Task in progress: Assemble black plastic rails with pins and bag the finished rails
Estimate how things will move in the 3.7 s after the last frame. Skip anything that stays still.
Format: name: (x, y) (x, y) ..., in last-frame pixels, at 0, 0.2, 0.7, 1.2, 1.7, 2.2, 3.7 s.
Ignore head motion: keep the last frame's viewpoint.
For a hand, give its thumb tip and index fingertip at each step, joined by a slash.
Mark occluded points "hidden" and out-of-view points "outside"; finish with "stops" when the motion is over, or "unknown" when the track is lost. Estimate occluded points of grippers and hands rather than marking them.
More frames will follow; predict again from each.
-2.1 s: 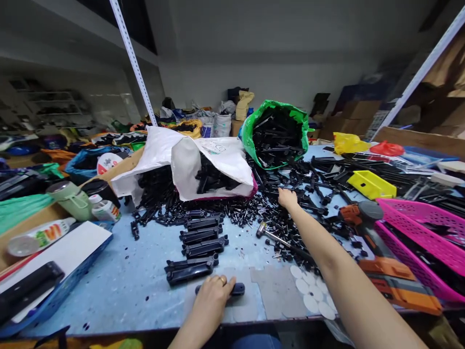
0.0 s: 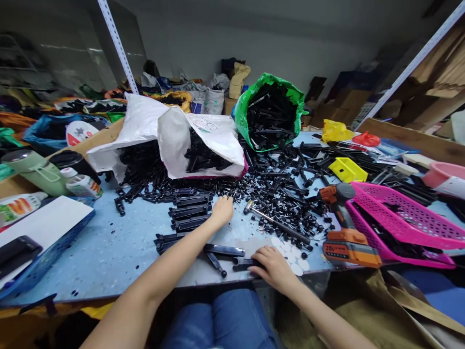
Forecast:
flat black plastic link bar: (253, 265) (254, 271) (254, 271) (254, 271) (254, 271) (239, 283) (246, 266)
left hand: (232, 210)/(232, 207) (229, 203)/(232, 204) (198, 238)/(199, 243) (202, 250)/(208, 247) (225, 261)/(225, 248) (243, 276)/(238, 254) (232, 265)/(227, 254)
right hand: (250, 267)/(251, 261) (256, 227)/(254, 224) (255, 195)/(251, 194) (247, 244)/(245, 247) (249, 256)/(239, 256) (248, 267)/(242, 252) (246, 267)/(252, 250)

